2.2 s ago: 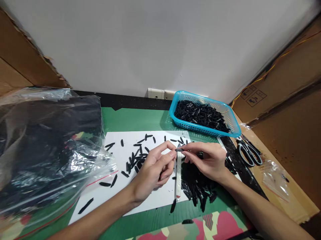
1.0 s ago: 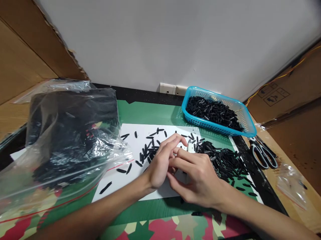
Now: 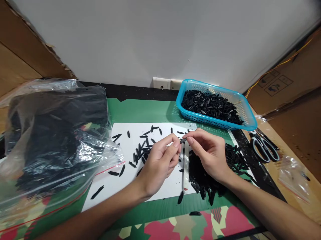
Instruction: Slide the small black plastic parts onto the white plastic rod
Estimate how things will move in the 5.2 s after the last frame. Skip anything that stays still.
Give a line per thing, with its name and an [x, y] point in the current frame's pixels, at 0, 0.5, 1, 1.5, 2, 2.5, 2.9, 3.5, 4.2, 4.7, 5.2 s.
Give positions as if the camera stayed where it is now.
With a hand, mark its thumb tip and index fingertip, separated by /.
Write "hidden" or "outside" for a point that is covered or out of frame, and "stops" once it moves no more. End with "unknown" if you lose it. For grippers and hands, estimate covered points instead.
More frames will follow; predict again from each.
left hand: [182, 139]/[178, 153] [183, 139]/[179, 150] [179, 138]/[181, 148] [169, 134]/[180, 143] unknown
right hand: [187, 139]/[182, 139] [188, 139]/[184, 140] [205, 127]/[203, 131] [179, 160]/[178, 156] [169, 171]/[166, 171] [189, 139]/[188, 142] [188, 141]/[184, 142] [216, 118]/[214, 117] [176, 164]/[175, 167] [182, 146]/[182, 148] [201, 130]/[199, 135]

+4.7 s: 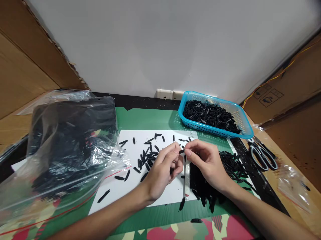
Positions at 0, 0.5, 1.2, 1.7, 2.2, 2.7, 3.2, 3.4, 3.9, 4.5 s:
left hand: [182, 147]/[179, 160] [179, 142]/[181, 150] [170, 138]/[182, 141] [180, 144]/[187, 148] [185, 150]/[183, 162] [184, 146]/[183, 159] [176, 142]/[185, 145] [175, 142]/[186, 139] [176, 143]/[185, 144] [185, 147]/[181, 161]
right hand: [185, 152]/[185, 154] [202, 137]/[200, 142] [197, 139]/[194, 135] [181, 162]/[179, 168] [190, 150]/[189, 150] [190, 148]/[190, 149] [218, 122]/[218, 124] [204, 135]/[203, 133] [178, 169]/[178, 172] [190, 148]/[189, 149]

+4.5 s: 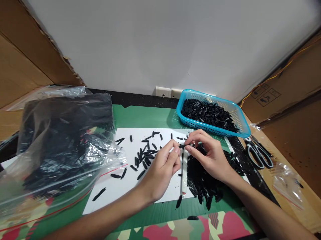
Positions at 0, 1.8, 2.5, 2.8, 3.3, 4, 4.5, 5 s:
small black plastic part: hidden hidden [182, 146] [188, 142] hidden hidden hidden hidden
left hand: [182, 145]/[178, 160] [178, 143]/[188, 145] [181, 143]/[177, 160] [180, 143]/[181, 158] [168, 136]/[183, 136] [168, 138]/[186, 135] [171, 136]/[187, 142] [182, 145]/[179, 158]
right hand: [187, 146]/[186, 147] [174, 168]/[174, 173] [186, 145]/[185, 147] [193, 140]/[193, 144] [180, 168]/[174, 167] [168, 176]/[163, 177] [173, 173]/[165, 173] [187, 149]/[183, 148]

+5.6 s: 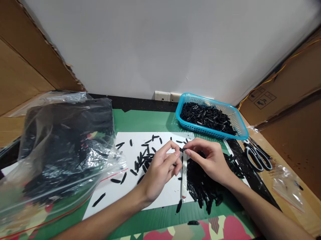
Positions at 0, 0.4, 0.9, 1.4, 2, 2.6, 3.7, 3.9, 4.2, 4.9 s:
left hand: [182, 148]/[179, 156] [178, 146]/[178, 155] [180, 148]/[181, 158] [182, 148]/[182, 160] [162, 142]/[169, 148] [162, 140]/[171, 148] [179, 144]/[174, 160] [176, 144]/[178, 156] [173, 142]/[181, 152] [174, 142]/[181, 154]
right hand: [186, 151]/[184, 151] [184, 155]/[184, 155] [184, 157]/[186, 161] [187, 154]/[188, 157] [182, 163]/[181, 159] [169, 199]/[162, 195] [186, 153]/[185, 154] [190, 150]/[188, 152] [213, 124]/[210, 123] [206, 115]/[205, 117]

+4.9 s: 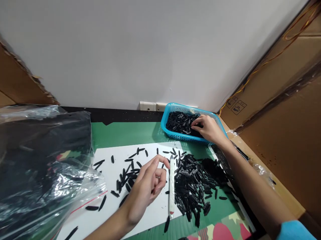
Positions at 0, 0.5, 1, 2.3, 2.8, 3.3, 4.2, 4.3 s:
small black plastic part: hidden hidden [172, 164] [172, 164] [177, 150] hidden hidden hidden
left hand: [161, 156]/[169, 168] [165, 158]/[171, 173] [170, 163]/[172, 178] [168, 162]/[168, 179] unknown
right hand: [192, 125]/[191, 126] [198, 127]/[195, 128] [176, 164]/[173, 166] [175, 166]/[174, 166] [180, 151]/[179, 151] [196, 126]/[195, 126] [174, 168]/[172, 162] [175, 168]/[172, 165]

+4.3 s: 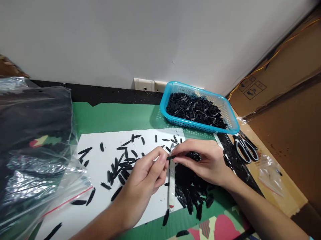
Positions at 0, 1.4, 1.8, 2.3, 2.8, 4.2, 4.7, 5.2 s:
left hand: [168, 154]/[164, 171] [158, 152]/[167, 144] [154, 151]/[168, 156] [164, 155]/[163, 173] [163, 154]/[162, 173] [163, 153]/[168, 164] [163, 154]/[166, 168] [162, 152]/[167, 164]
right hand: [175, 162]/[171, 159] [148, 200]/[146, 204] [153, 195]/[146, 195] [171, 154]/[172, 157] [169, 157]/[169, 155] [166, 162]/[163, 166] [171, 154]/[167, 152] [174, 150]/[172, 151]

